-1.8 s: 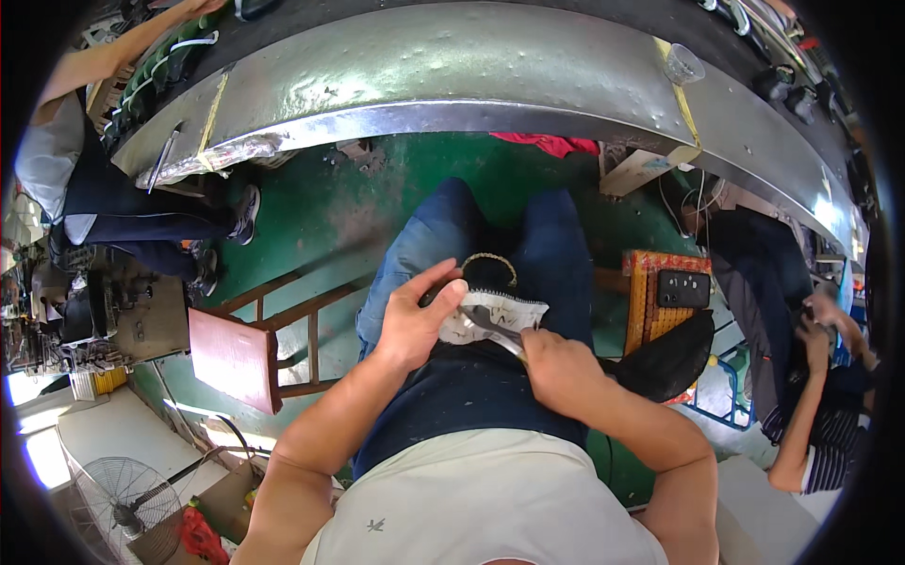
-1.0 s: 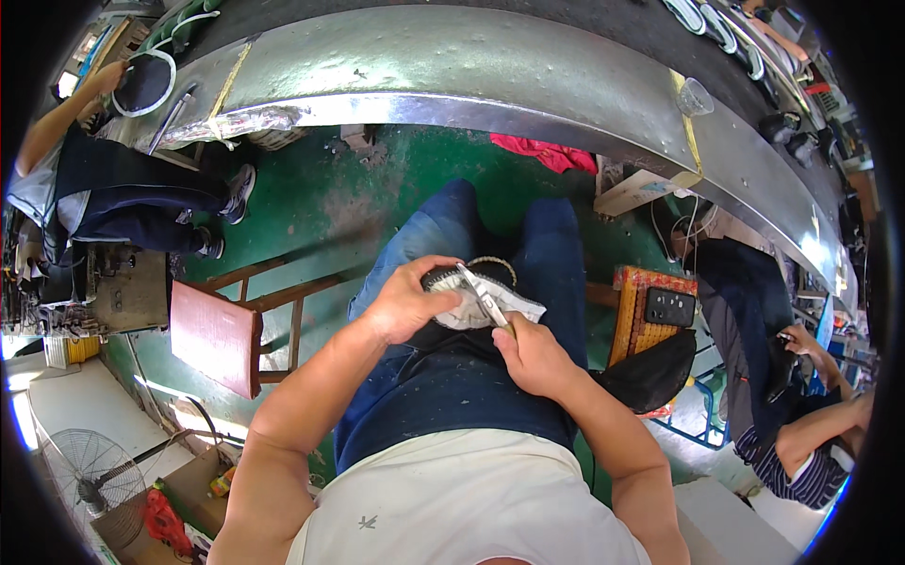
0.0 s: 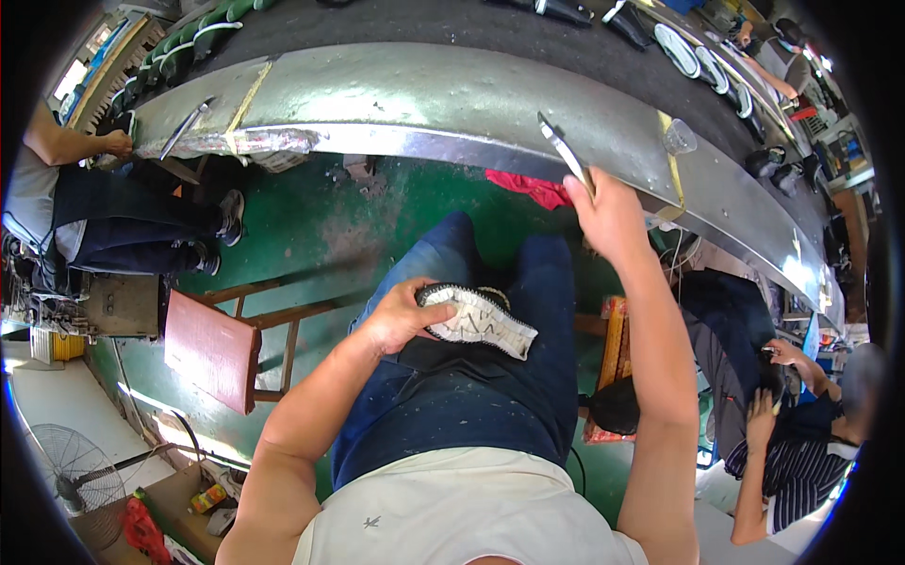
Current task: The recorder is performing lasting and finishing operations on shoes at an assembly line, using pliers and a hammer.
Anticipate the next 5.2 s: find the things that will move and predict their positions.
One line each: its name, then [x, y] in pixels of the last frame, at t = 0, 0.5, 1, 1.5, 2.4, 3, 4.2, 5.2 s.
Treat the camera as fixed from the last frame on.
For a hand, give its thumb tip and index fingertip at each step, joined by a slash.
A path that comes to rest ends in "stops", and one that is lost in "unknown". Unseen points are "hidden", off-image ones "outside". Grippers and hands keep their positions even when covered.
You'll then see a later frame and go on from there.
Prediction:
black ankle boot with white insole: [475, 319] [470, 294] [491, 268] [493, 283] [508, 300] [492, 300] [717, 118] hidden
black ankle boot with white insole: hidden [578, 6] [578, 6] [578, 6] [578, 6] [578, 6] [578, 6] [602, 1]
left hand: [453, 310]/[447, 288] [392, 279]/[411, 237] [452, 240]/[502, 247] [467, 250]/[512, 262] [485, 264]/[504, 281] [462, 255]/[494, 259] [455, 112]/[450, 91] [443, 114]/[435, 90]
right hand: [570, 186]/[588, 181] [574, 273]/[531, 269] [504, 328]/[534, 253] [535, 307]/[544, 256] [537, 274]/[506, 277] [506, 392]/[528, 312] [734, 109]/[725, 117] [637, 12]/[640, 17]

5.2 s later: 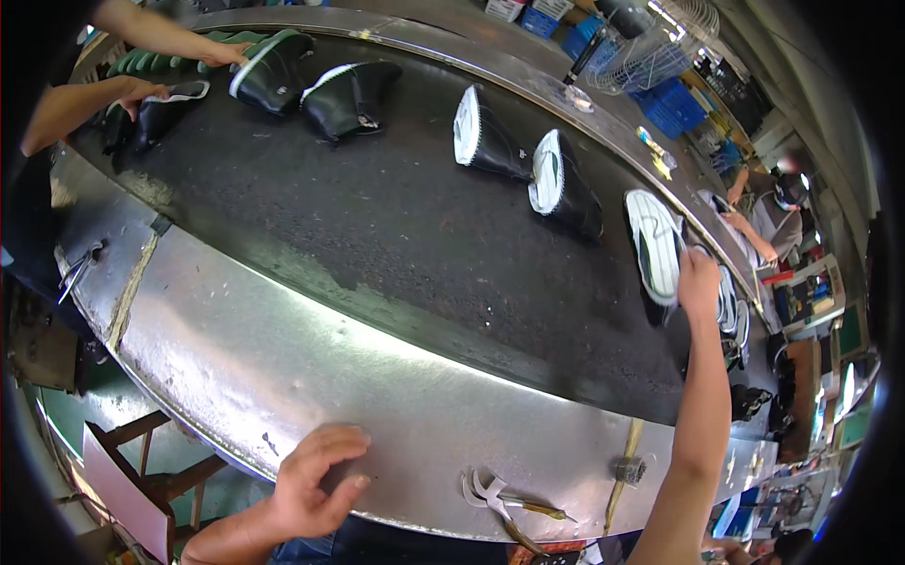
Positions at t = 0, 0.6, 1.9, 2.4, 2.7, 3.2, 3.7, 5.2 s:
metal lasting pliers with yellowish handles: [511, 506] [511, 506] [511, 506] [511, 506] [511, 506] [511, 506] [511, 506] outside
black ankle boot with white insole: [655, 250] [306, 365] [193, 310] [189, 356] stops
black ankle boot with white insole: hidden [677, 247] [677, 254] outside outside outside outside outside
left hand: [368, 483]/[362, 448] [280, 459]/[261, 369] [245, 378]/[211, 329] outside/[315, 496] outside outside outside outside/[415, 542]
right hand: [684, 255]/[683, 256] [664, 257]/[692, 261] [693, 269]/[689, 272] [547, 549]/[535, 541] outside outside outside outside

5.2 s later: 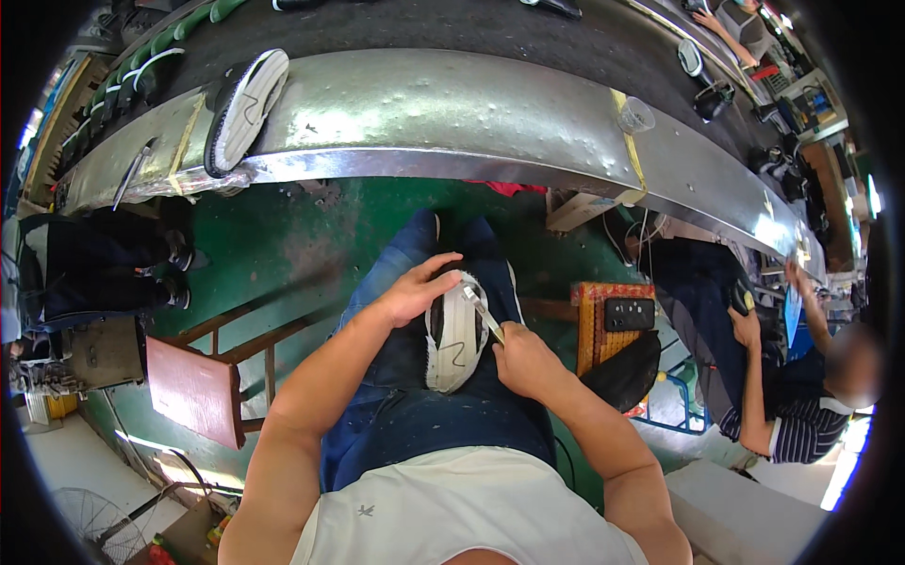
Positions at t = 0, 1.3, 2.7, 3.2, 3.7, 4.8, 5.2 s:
metal lasting pliers with yellowish handles: [488, 318] [503, 301] [483, 357] [491, 321] [509, 293] [549, 344] [521, 357]
black ankle boot with white insole: [455, 332] [462, 325] [471, 315] [473, 314] [474, 319] [474, 312] [479, 324]
left hand: [456, 279]/[464, 260] [439, 338]/[436, 295] [435, 313]/[437, 306] [455, 325]/[443, 299] [467, 337]/[468, 302] [484, 318]/[475, 246] [454, 291]/[468, 306]
right hand: [496, 347]/[501, 338] [486, 332]/[500, 318] [494, 380]/[497, 365] [505, 338]/[508, 323] [511, 327]/[519, 327] [539, 373]/[535, 365] [531, 393]/[527, 377]

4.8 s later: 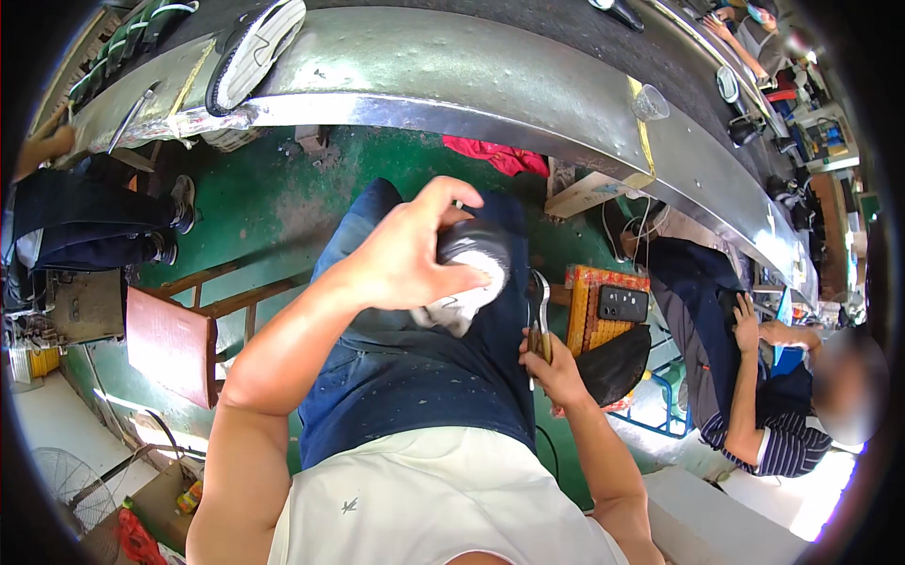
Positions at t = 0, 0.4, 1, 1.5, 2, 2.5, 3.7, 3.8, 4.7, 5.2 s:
metal lasting pliers with yellowish handles: [540, 322] [510, 332] [543, 317] [514, 307] [498, 226] [449, 108] [461, 154] [462, 156] [480, 142] [466, 157]
black ankle boot with white insole: [467, 271] [469, 294] [467, 261] [417, 71] [394, 72] [366, 58] [382, 80] [384, 79] [400, 81] [410, 83]
left hand: [477, 279]/[474, 202] [447, 256]/[459, 276] [464, 237]/[472, 235] [448, 24]/[380, 14] [435, 28]/[381, 4] [414, 8]/[378, 18] [427, 28]/[381, 6] [428, 29]/[384, 5] unknown
right hand: [527, 350]/[524, 342] [518, 370]/[515, 353] [536, 343]/[530, 340] [506, 334]/[501, 327] [497, 268]/[495, 256] [447, 149]/[450, 150] [479, 199]/[486, 193] [479, 210]/[485, 199] [508, 180]/[511, 143] [479, 202]/[479, 185]

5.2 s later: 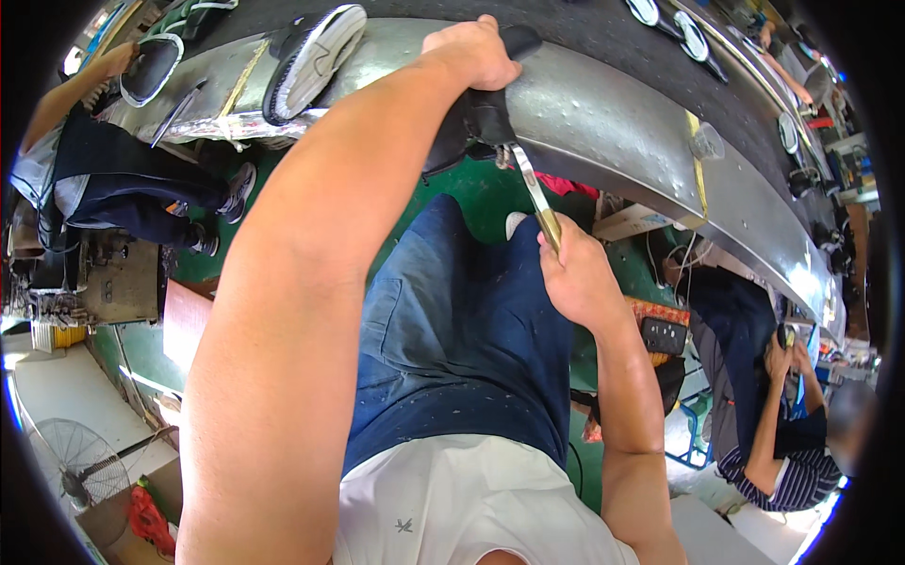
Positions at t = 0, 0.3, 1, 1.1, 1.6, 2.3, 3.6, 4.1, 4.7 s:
metal lasting pliers with yellowish handles: [536, 194] [544, 182] [543, 214] [538, 293] [568, 328] [574, 346] [560, 345] [570, 340] [533, 340]
black ankle boot with white insole: [478, 106] [477, 104] [488, 111] [476, 95] [512, 155] [505, 302] [529, 328] [538, 327] [519, 312]
left hand: [514, 66]/[475, 30] [516, 62]/[479, 25] [526, 72]/[489, 35] [517, 56]/[480, 24] [517, 77]/[513, 87] [523, 240]/[536, 249] [497, 308]/[500, 299] [509, 313]/[512, 300] [504, 304]/[500, 282]
right hand: [546, 241]/[546, 222] [562, 232]/[565, 195] [544, 274]/[539, 271] [551, 339]/[542, 330] [567, 345]/[548, 341] [552, 377]/[557, 368] [579, 380]/[588, 373] [590, 373]/[595, 366] [527, 363]/[538, 358]

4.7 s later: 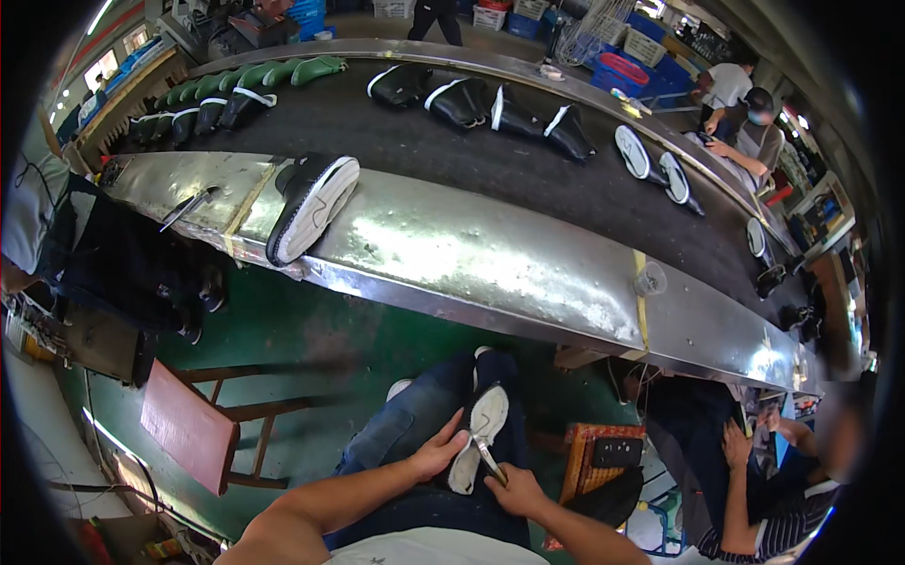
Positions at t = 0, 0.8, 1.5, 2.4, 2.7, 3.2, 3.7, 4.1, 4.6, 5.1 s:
metal lasting pliers with yellowish handles: [491, 462] [508, 440] [521, 444] [495, 446] [497, 463] [520, 464] [518, 449] [535, 432] [539, 418] [537, 416]
black ankle boot with white insole: [478, 438] [482, 438] [486, 437] [485, 441] [484, 438] [472, 410] [416, 102] [435, 134] stops
black ankle boot with white insole: [460, 103] [460, 103] [460, 103] [460, 103] [460, 103] [460, 103] [460, 103] [460, 103] [510, 92] [527, 99]
left hand: [464, 432]/[462, 412] [474, 436]/[463, 402] [479, 437]/[491, 409] [476, 454]/[461, 407] [466, 469]/[455, 418] [477, 386]/[478, 384] [478, 148]/[477, 114] [499, 165]/[488, 158] [491, 106]/[469, 97] [500, 99]/[493, 104]
right hand: [485, 481]/[495, 477] [508, 460]/[502, 461] [524, 455]/[513, 466] [500, 464]/[508, 460] [496, 475]/[505, 474] [525, 471]/[507, 480] [527, 456]/[506, 470] [545, 437]/[524, 455] [550, 414]/[527, 436] [549, 414]/[524, 434]

